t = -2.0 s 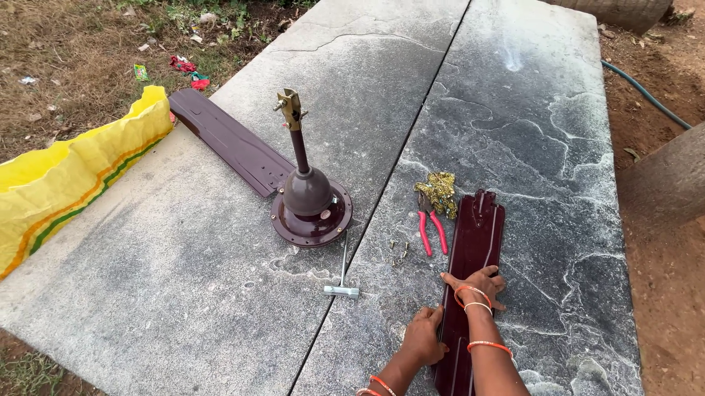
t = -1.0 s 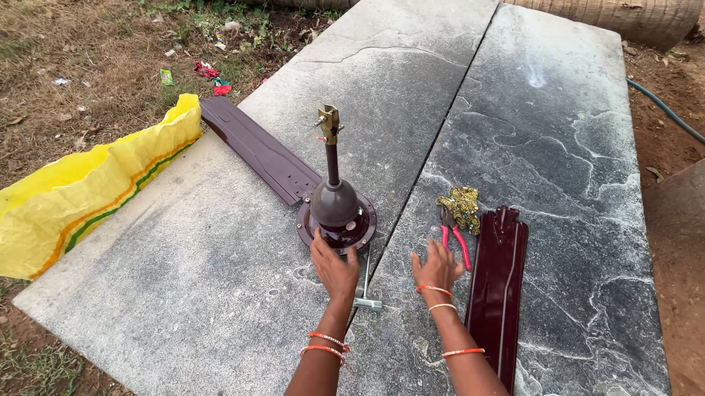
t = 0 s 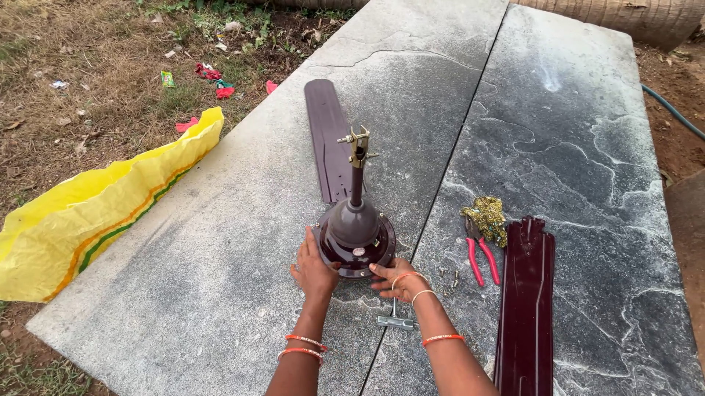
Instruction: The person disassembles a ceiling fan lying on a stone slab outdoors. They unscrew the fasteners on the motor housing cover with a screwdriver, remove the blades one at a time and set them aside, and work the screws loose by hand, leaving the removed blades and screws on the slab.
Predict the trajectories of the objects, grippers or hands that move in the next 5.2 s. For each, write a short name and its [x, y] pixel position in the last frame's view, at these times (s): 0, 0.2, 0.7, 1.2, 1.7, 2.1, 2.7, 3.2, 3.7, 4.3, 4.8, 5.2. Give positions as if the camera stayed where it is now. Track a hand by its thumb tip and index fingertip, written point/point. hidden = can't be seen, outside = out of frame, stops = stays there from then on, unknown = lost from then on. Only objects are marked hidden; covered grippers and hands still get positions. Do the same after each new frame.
maroon ceiling fan with downrod and one blade: [356, 230] [351, 229] [347, 229] [344, 230] [336, 228] [335, 228] [331, 221] [329, 219] [332, 214] [337, 209] [341, 209] [345, 210]
silver T-handle screwdriver: [394, 315] [394, 315] [394, 315] [394, 315] [394, 315] [394, 315] [394, 315] [394, 315] [394, 315] [396, 299] [398, 286] [413, 276]
left hand: [338, 266]/[306, 226] [316, 256]/[281, 230] [345, 256]/[301, 241] [338, 256]/[303, 227] [315, 249]/[289, 254] [309, 251]/[306, 250] [303, 241]/[294, 245] [315, 251]/[311, 255] [323, 251]/[328, 261] [355, 260]/[338, 265] [348, 263]/[324, 261] [346, 267]/[322, 262]
right hand: [363, 262]/[369, 265] [369, 250]/[380, 254] [360, 257]/[374, 265] [366, 248]/[381, 240] [355, 255]/[369, 265] [408, 245]/[406, 244] [398, 251]/[405, 247] [384, 266]/[387, 272] [388, 273]/[411, 253] [401, 281]/[403, 281] [389, 297]/[400, 301] [403, 264]/[409, 272]

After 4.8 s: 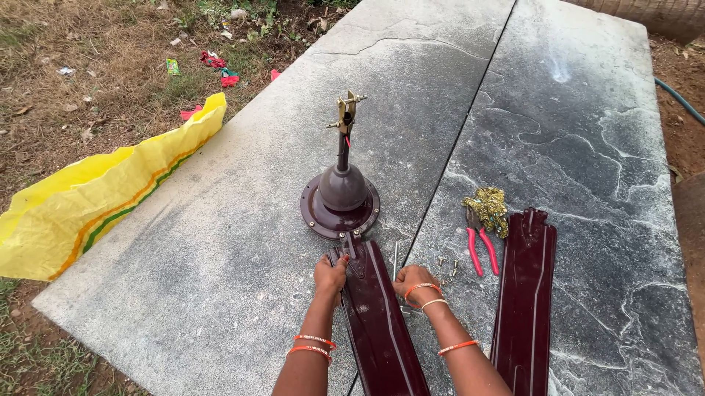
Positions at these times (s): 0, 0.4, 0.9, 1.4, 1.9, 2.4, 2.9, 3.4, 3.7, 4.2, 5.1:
silver T-handle screwdriver: [395, 273] [412, 264] [406, 259] [403, 230] [385, 221] [378, 218] [365, 208] [365, 210] [361, 214] [355, 218] [368, 215]
left hand: [349, 251]/[325, 249] [346, 256]/[323, 251] [343, 257]/[325, 249] [352, 258]/[321, 232] [379, 267]/[333, 225] [382, 270]/[331, 225] [388, 278]/[330, 225] stops
right hand: [389, 286]/[398, 290] [403, 254]/[408, 261] [395, 238]/[393, 236] [401, 232]/[405, 231] [387, 220]/[394, 225] [385, 220]/[398, 222] [375, 210]/[377, 192] [377, 207]/[376, 194] [377, 209]/[369, 203] [346, 223]/[358, 218] [371, 215]/[358, 206]

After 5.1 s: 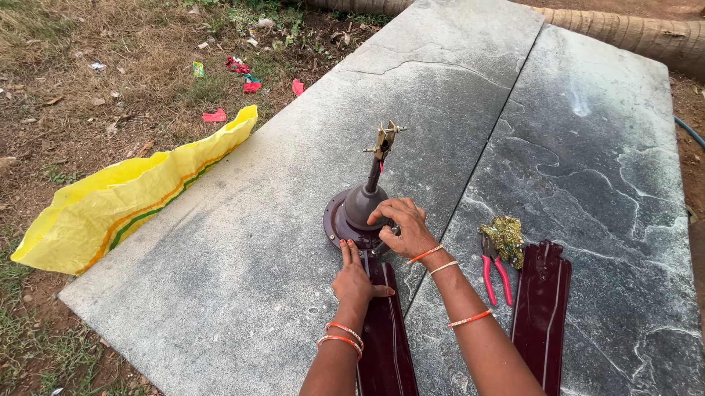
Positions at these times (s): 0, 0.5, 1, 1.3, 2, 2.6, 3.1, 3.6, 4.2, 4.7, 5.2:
silver T-handle screwdriver: [389, 235] [387, 235] [394, 228] [395, 227] [384, 237] [378, 230] [377, 231] [378, 235] [378, 225] [379, 232] [382, 235]
left hand: [393, 298]/[342, 240] [389, 301]/[343, 239] [382, 281]/[329, 254] [371, 266]/[353, 259] [364, 269]/[349, 256] stops
right hand: [388, 234]/[375, 224] [384, 236]/[377, 190] [390, 221]/[417, 190] [396, 223]/[413, 205] [396, 237]/[382, 237] [372, 236]/[357, 193] [390, 229]/[372, 221] [374, 241]/[364, 232] [381, 238]/[367, 195] [396, 235]/[377, 224] [378, 238]/[373, 222]

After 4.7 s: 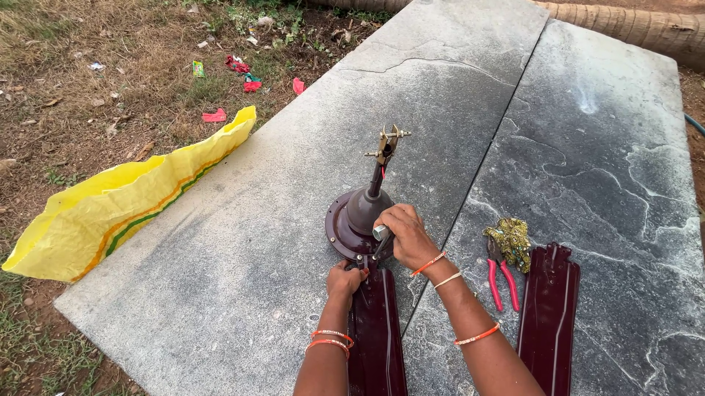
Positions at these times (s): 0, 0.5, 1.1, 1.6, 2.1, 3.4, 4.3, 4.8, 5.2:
right hand: [398, 238]/[379, 227] [380, 241]/[374, 225] [395, 236]/[377, 213] [365, 236]/[376, 238] [393, 239]/[380, 209] [401, 239]/[387, 228] [388, 242]/[386, 196] [368, 252]/[375, 235] [377, 239]/[371, 200]

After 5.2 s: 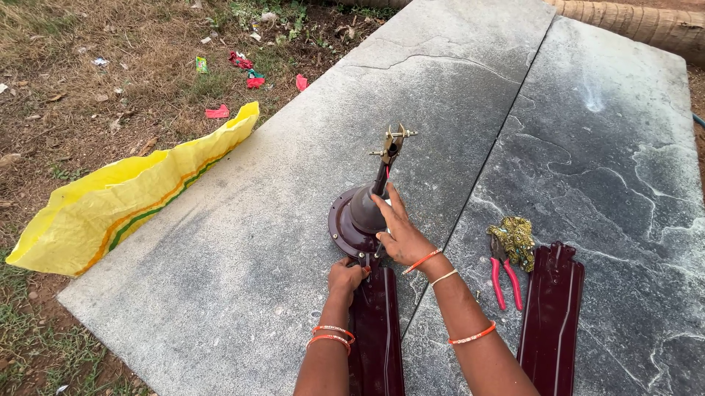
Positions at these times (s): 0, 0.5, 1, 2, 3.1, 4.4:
right hand: [379, 236]/[374, 197] [387, 237]/[372, 225] [377, 245]/[368, 207] [379, 236]/[362, 201] [366, 240]/[367, 209] [391, 239]/[378, 206]

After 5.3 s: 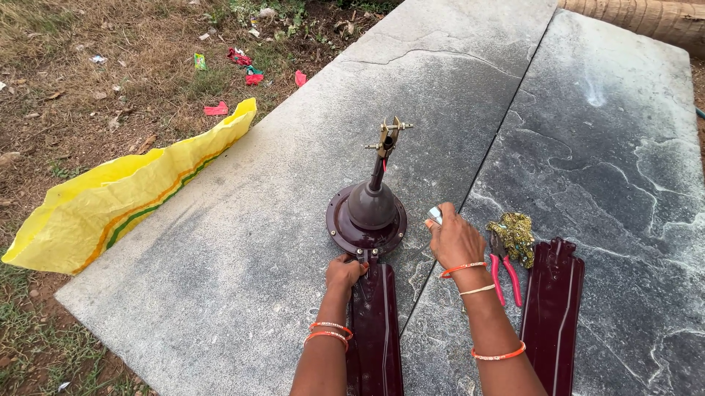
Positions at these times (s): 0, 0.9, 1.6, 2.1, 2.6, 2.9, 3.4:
silver T-handle screwdriver: [436, 219] [414, 272] stops
small metal screw: [374, 252] [374, 252] [374, 254] [376, 252] [377, 253] [376, 252] [427, 256]
right hand: [429, 223]/[442, 214] [408, 288]/[405, 276] [371, 253]/[381, 248] [373, 254]/[373, 246] [370, 255]/[376, 246] [373, 249]/[377, 244] [431, 262]/[434, 258]

